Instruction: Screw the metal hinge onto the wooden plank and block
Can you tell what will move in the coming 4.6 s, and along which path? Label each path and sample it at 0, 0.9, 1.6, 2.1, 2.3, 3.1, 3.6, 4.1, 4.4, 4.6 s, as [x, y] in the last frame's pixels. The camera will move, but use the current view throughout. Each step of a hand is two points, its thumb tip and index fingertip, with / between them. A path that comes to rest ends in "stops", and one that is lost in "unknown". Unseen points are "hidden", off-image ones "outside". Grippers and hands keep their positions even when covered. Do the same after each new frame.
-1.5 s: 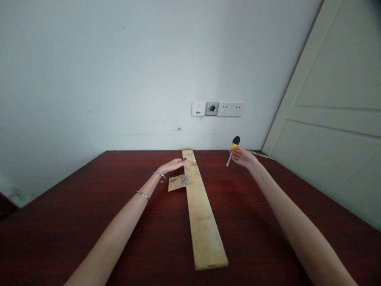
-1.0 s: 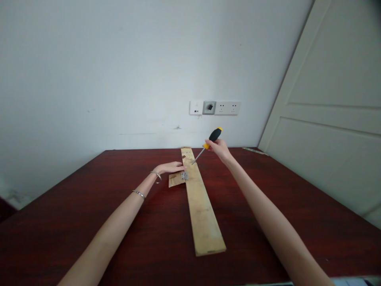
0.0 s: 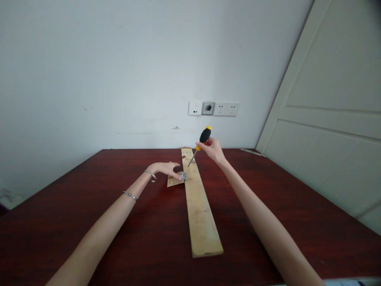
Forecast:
yellow and black screwdriver: [199, 148] [191, 151] stops
left hand: [179, 178]/[182, 168] [179, 190]/[180, 175] stops
right hand: [196, 142]/[200, 143] [189, 147]/[194, 136] [187, 150]/[190, 136] [186, 150]/[189, 136] [185, 151]/[189, 136] [188, 150]/[189, 132] [190, 143]/[188, 131] [189, 141]/[186, 131] [187, 141]/[186, 133] [190, 141]/[188, 131]

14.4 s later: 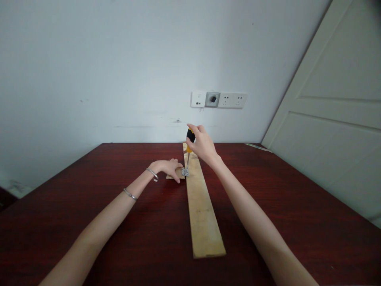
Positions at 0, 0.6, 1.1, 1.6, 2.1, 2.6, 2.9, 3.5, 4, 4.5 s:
yellow and black screwdriver: [189, 149] [188, 149] [188, 149] [188, 149] [190, 146] [204, 155] [203, 163] [202, 168] stops
left hand: [181, 184]/[183, 169] [180, 184]/[183, 170] [180, 184]/[183, 170] [180, 184]/[183, 170] [180, 184]/[183, 170] [180, 184]/[182, 170] [180, 185]/[182, 169] [185, 170]/[185, 172] stops
right hand: [188, 138]/[187, 125] [187, 138]/[186, 125] [186, 140]/[186, 126] [186, 139]/[185, 126] [190, 135]/[191, 120] [201, 139]/[201, 142] [199, 150]/[200, 154] [197, 155]/[198, 159] stops

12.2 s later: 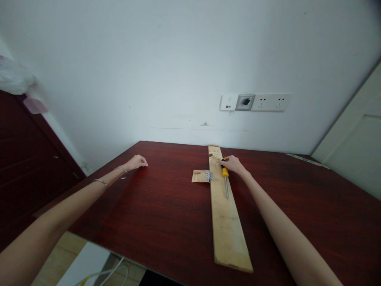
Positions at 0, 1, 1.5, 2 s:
yellow and black screwdriver: [225, 174] [225, 174] [224, 173] [229, 151]
left hand: [149, 166]/[146, 167] [197, 175]/[204, 165] [205, 185]/[211, 171] [205, 185]/[211, 171]
right hand: [220, 163]/[222, 165] [219, 162]/[221, 164] [220, 162]/[221, 163] [230, 135]/[235, 127]

